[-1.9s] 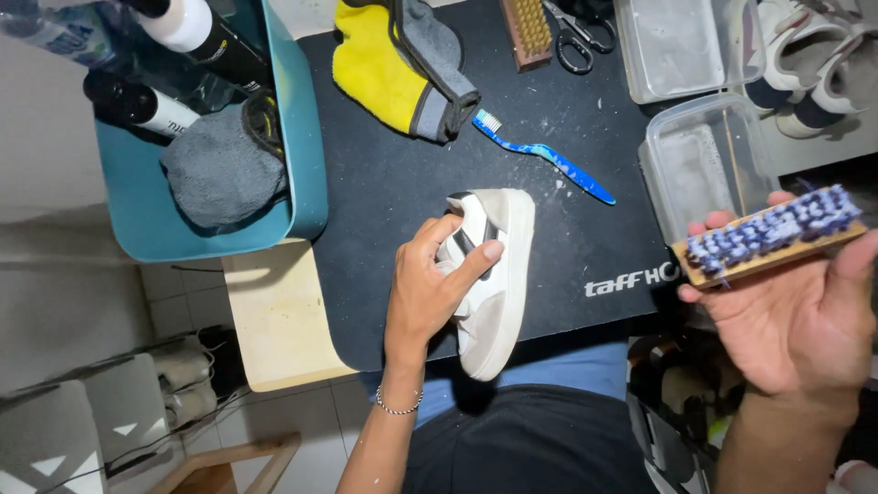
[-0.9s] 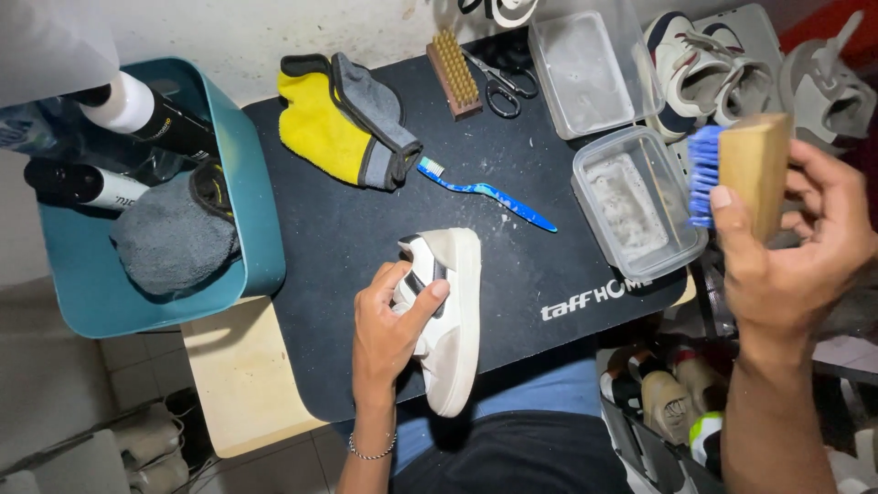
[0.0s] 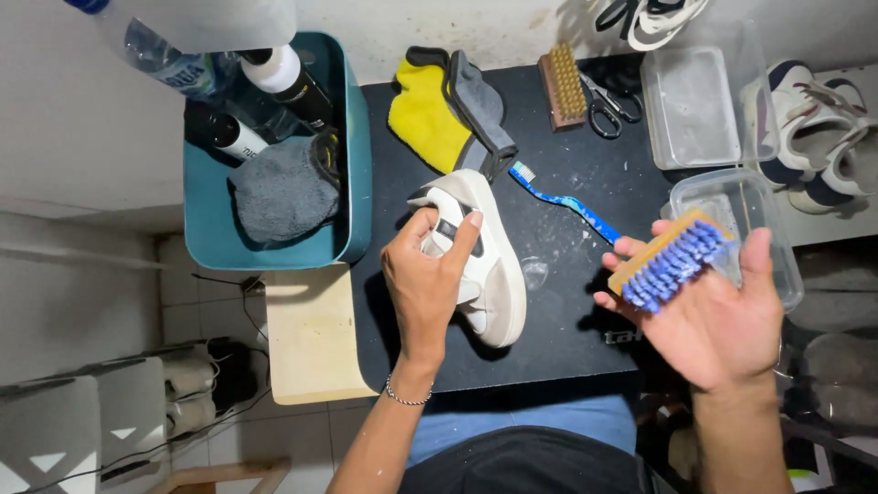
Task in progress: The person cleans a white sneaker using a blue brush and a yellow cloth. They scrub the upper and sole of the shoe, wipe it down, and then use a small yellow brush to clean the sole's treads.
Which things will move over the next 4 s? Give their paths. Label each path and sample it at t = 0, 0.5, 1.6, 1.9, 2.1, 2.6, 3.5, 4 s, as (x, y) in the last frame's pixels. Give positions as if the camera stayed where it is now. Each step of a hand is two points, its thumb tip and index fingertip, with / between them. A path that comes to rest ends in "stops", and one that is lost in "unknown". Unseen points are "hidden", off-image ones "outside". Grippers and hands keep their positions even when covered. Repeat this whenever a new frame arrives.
white sneaker: (483, 258) (484, 276) (476, 283) (482, 281) (480, 279) (484, 284) (498, 289) (502, 282)
wooden brush with blue bristles: (669, 259) (531, 324) (535, 288) (537, 281) (503, 359) (524, 325) (507, 374) (503, 378)
left hand: (475, 217)/(432, 259) (503, 221)/(455, 253) (493, 233)/(465, 244) (503, 236)/(457, 244) (499, 229)/(447, 243) (507, 235)/(459, 247) (519, 229)/(498, 241) (522, 228)/(494, 247)
right hand: (766, 233)/(659, 231) (496, 387)/(521, 336) (507, 336)/(547, 295) (522, 311)/(551, 282) (482, 398)/(502, 390) (499, 367)/(535, 337) (460, 407)/(490, 407) (453, 389)/(480, 417)

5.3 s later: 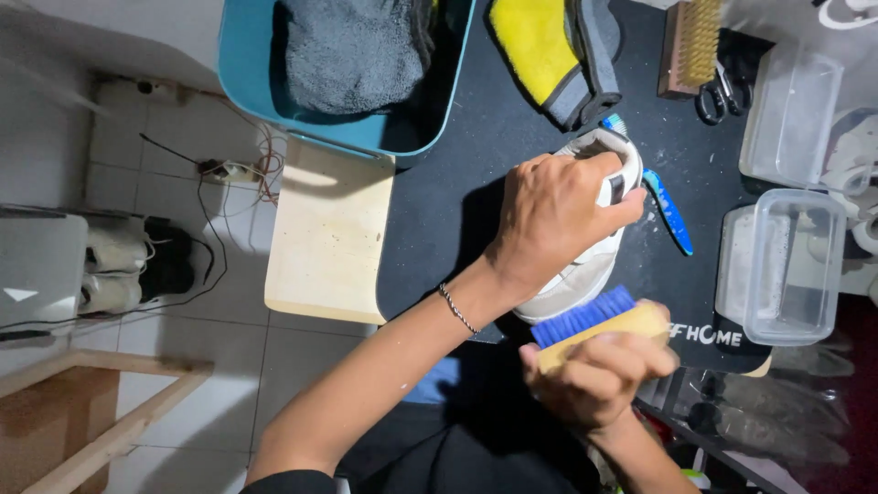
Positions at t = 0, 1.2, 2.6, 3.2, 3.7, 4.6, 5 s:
wooden brush with blue bristles: (597, 329) (568, 344) (561, 351) (589, 345) (572, 344) (650, 270) (614, 297)
right hand: (527, 347)/(574, 374) (496, 357)/(528, 380) (492, 357)/(510, 386) (516, 360)/(551, 387) (502, 376)/(538, 399) (596, 297)/(624, 316) (536, 339)/(565, 351)

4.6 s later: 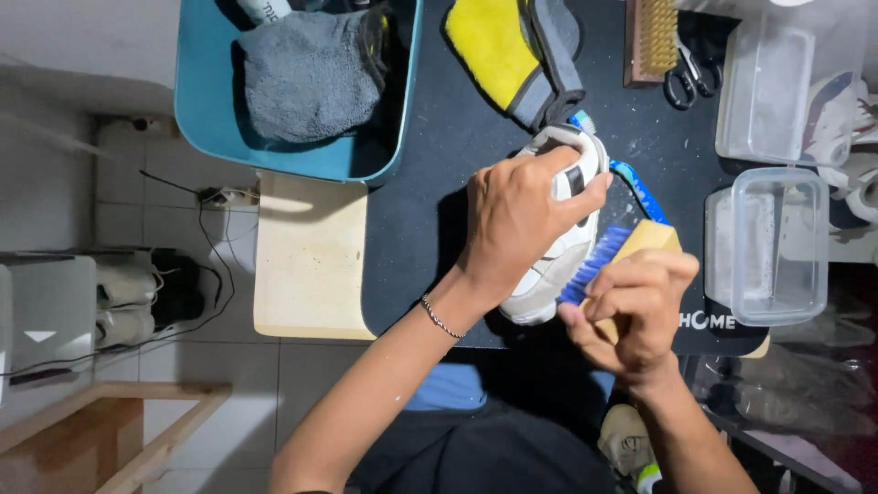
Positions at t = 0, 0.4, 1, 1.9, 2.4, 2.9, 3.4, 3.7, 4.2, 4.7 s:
wooden brush with blue bristles: (620, 266) (585, 298) (652, 235) (639, 240) (537, 342) (601, 310) (620, 279) (566, 356) (590, 315) (592, 307)
left hand: (604, 175)/(559, 192) (600, 176)/(560, 187) (593, 179)/(571, 184) (611, 176)/(572, 189) (613, 183)/(576, 193) (604, 181)/(579, 176) (599, 177)/(568, 180) (602, 178)/(559, 192) (603, 174)/(569, 174) (607, 172)/(565, 177)
right hand: (569, 297)/(600, 314) (512, 345)/(540, 355) (657, 255)/(690, 260) (594, 269)/(630, 285) (462, 379)/(491, 398) (535, 334)/(566, 358) (563, 312)/(574, 340) (508, 401)/(535, 416) (534, 340)/(553, 365) (534, 347)/(563, 373)

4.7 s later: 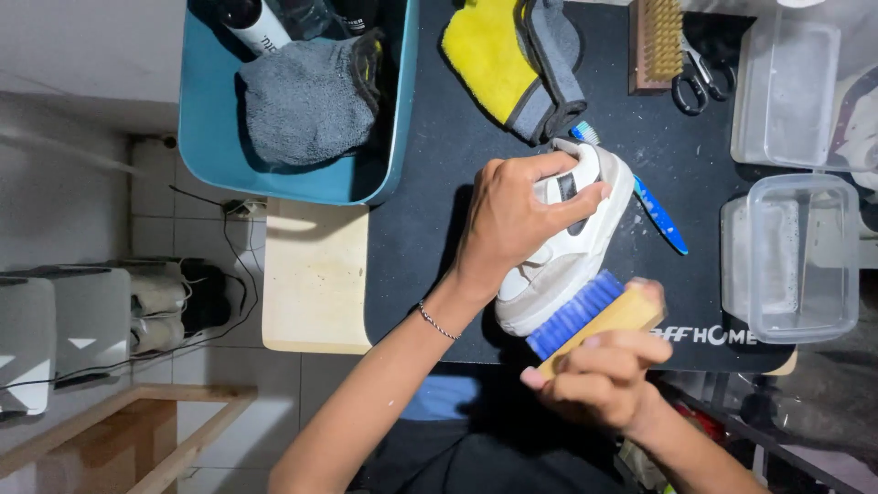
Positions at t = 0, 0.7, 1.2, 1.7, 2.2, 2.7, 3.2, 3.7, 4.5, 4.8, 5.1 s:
white sneaker: (569, 247) (579, 250) (576, 251) (578, 260) (578, 260) (573, 259) (573, 261) (576, 262) stops
wooden brush with blue bristles: (593, 324) (627, 283) (615, 303) (632, 319) (548, 376) (589, 346) (646, 260) (697, 278) (713, 285) stops
left hand: (602, 187)/(560, 193) (616, 190)/(569, 206) (610, 186)/(559, 211) (610, 194)/(574, 210) (611, 198)/(567, 215) (608, 200)/(572, 203) (614, 200)/(575, 206) (600, 206)/(583, 221) (594, 221)/(571, 231) stops
right hand: (534, 365)/(563, 393) (554, 351)/(586, 362) (555, 358)/(581, 375) (568, 342)/(590, 373) (500, 428)/(504, 430) (527, 383)/(557, 411) (624, 290)/(666, 294) (788, 290)/(772, 276) (816, 292)/(783, 276) stops

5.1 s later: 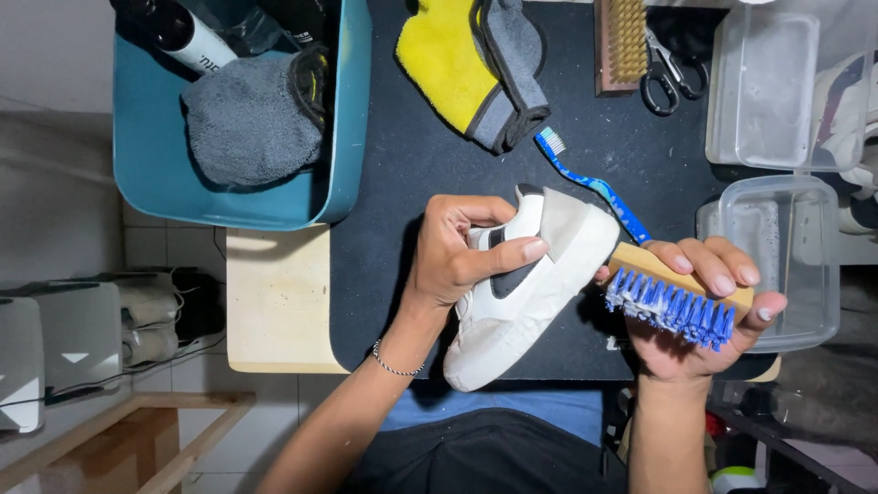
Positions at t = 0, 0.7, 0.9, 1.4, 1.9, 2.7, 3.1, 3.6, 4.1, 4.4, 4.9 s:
white sneaker: (532, 287) (488, 273) (487, 274) (488, 277) (497, 278) (522, 304) (520, 305) (514, 312) (522, 313) (526, 332) (529, 388)
wooden brush with blue bristles: (678, 295) (673, 295) (671, 294) (668, 293) (669, 293) (637, 264) (612, 278) (607, 283) (554, 374) (658, 281) (684, 353)
left hand: (543, 245)/(527, 250) (469, 190)/(460, 225) (469, 193)/(446, 226) (467, 195)/(459, 225) (477, 207)/(471, 226) (559, 246)/(506, 259) (556, 250)/(530, 249) (559, 246)/(524, 258) (563, 257)/(529, 262) (559, 289)/(504, 289) (496, 419)/(485, 428)
right hand: (776, 305)/(747, 288) (770, 302)/(742, 286) (773, 304)/(740, 287) (770, 303)/(739, 289) (772, 304)/(740, 287) (600, 293)/(645, 295) (570, 314)/(589, 318) (557, 323)/(575, 320) (511, 440)/(527, 450) (687, 308)/(698, 302) (789, 345)/(694, 341)

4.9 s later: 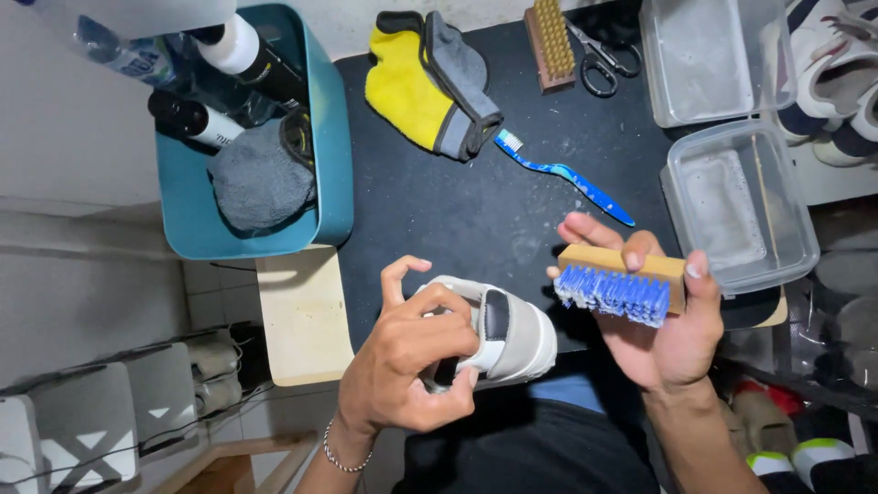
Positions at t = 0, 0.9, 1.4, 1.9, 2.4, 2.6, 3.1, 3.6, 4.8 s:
white sneaker: (494, 336) (522, 344) (519, 332) (521, 361) (539, 354) (538, 354) (534, 348) (531, 337) (522, 314)
wooden brush with blue bristles: (620, 284) (602, 282) (577, 410) (691, 282) (803, 214) (755, 190) (776, 187) hidden (591, 335)
left hand: (470, 366)/(460, 373) (528, 359)/(494, 369) (529, 351)/(501, 359) (505, 389)/(481, 390) (524, 375)/(485, 378) (525, 375)/(488, 378) (519, 362)/(484, 367) (517, 353)/(486, 358) (547, 336)/(520, 342)
right hand: (697, 256)/(629, 273) (617, 292)/(595, 274) (572, 464)/(563, 402) (778, 258)/(692, 265) (804, 205)/(839, 202) (719, 202)/(793, 193) (760, 194)/(829, 169) unknown

